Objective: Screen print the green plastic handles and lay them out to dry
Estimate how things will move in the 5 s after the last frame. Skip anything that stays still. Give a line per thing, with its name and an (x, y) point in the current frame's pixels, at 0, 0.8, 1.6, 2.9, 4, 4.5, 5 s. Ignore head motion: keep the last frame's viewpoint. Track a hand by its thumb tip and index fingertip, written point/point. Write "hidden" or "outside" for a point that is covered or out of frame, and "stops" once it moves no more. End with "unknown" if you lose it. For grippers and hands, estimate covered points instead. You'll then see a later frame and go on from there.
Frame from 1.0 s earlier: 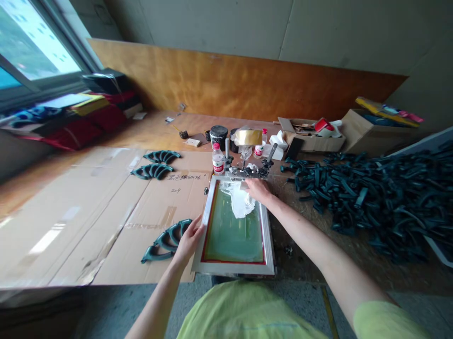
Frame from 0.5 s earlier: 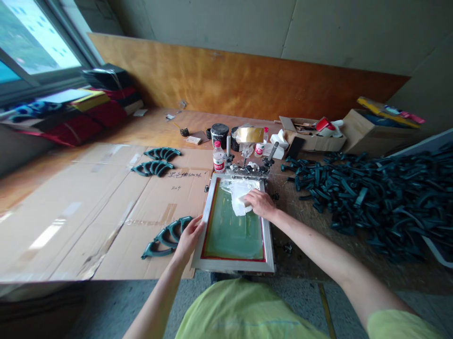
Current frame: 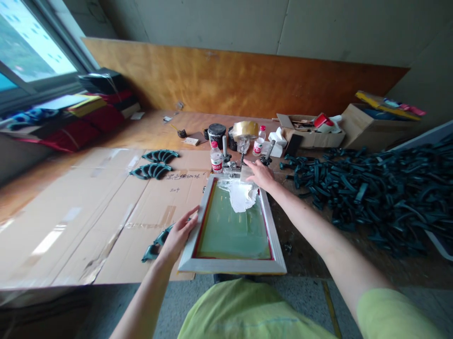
screen printing frame: (233, 224) (255, 163) (255, 163) (255, 163) (236, 222) stops
small squeegee: (247, 172) hidden hidden (248, 165) (248, 165) (247, 184) (245, 186)
row of green plastic handles: (159, 245) (159, 245) (169, 241) (138, 187) stops
green plastic handle: hidden (226, 221) (144, 263) (120, 192) stops
left hand: (197, 214)/(199, 208) (226, 220)/(232, 225) (148, 260)/(161, 266) (154, 194)/(145, 194) (196, 207)/(202, 206) (205, 221)/(204, 214) (204, 221)/(204, 215)
right hand: (250, 177)/(246, 160) (235, 229)/(235, 225) unknown

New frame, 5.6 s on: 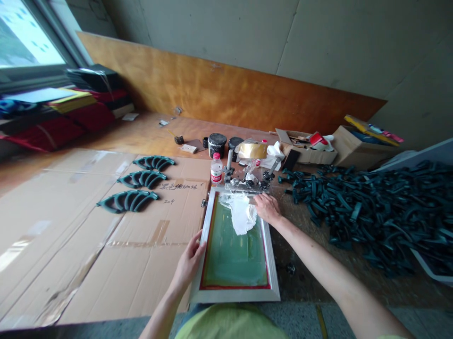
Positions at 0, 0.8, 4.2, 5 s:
screen printing frame: (236, 244) (236, 243) hidden (237, 186)
small squeegee: (253, 200) (257, 218) hidden hidden
heap of green plastic handles: (340, 205) (340, 205) (346, 207) (327, 233)
left hand: (205, 242)/(203, 232) (205, 242)/(203, 232) (330, 189)/(320, 184) (310, 208)/(309, 200)
right hand: (256, 204)/(255, 204) (257, 222)/(254, 224) (362, 213)/(359, 214) (328, 220)/(324, 214)

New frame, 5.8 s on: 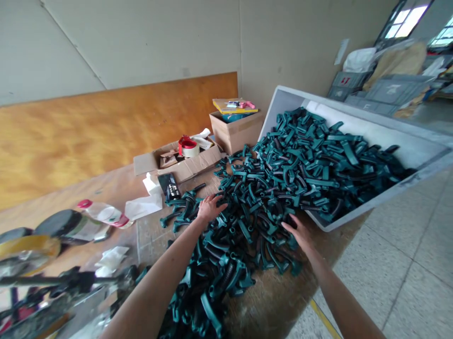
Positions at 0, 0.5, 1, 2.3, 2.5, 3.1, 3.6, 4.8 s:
screen printing frame: (35, 325) (35, 325) (35, 325) (35, 325) (35, 325) (35, 325) (35, 325) outside
green plastic handle: hidden hidden hidden hidden hidden (225, 298) (173, 276) hidden
heap of green plastic handles: (226, 245) (224, 253) (198, 295) (208, 292) (207, 287) (198, 295) (160, 314) (160, 314)
left hand: (226, 206)/(221, 198) (223, 215)/(221, 207) (202, 251)/(203, 233) outside outside outside/(205, 327) outside unknown
right hand: (284, 222)/(288, 214) (265, 224)/(266, 213) (219, 256)/(209, 239) (266, 327)/(256, 293) outside/(232, 324) (222, 305)/(216, 300) (170, 291)/(162, 284) outside

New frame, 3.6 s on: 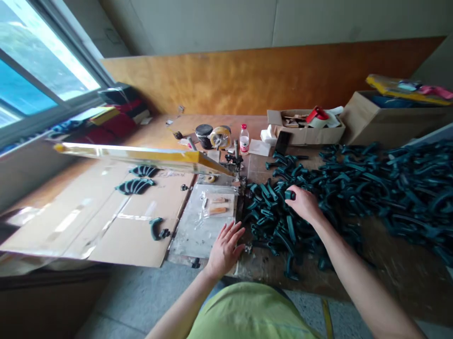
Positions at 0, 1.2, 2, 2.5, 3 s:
screen printing frame: (152, 160) (221, 204) (221, 222) (221, 221) hidden
small squeegee: hidden (212, 166) (208, 204) (208, 205) (211, 166)
left hand: (240, 244)/(245, 229) (134, 184)/(154, 188) (167, 214)/(175, 207) (167, 213)/(174, 208) unknown
right hand: (285, 201)/(281, 194) (230, 190)/(228, 187) (212, 205)/(206, 207) (208, 204)/(204, 204) (230, 173)/(233, 169)

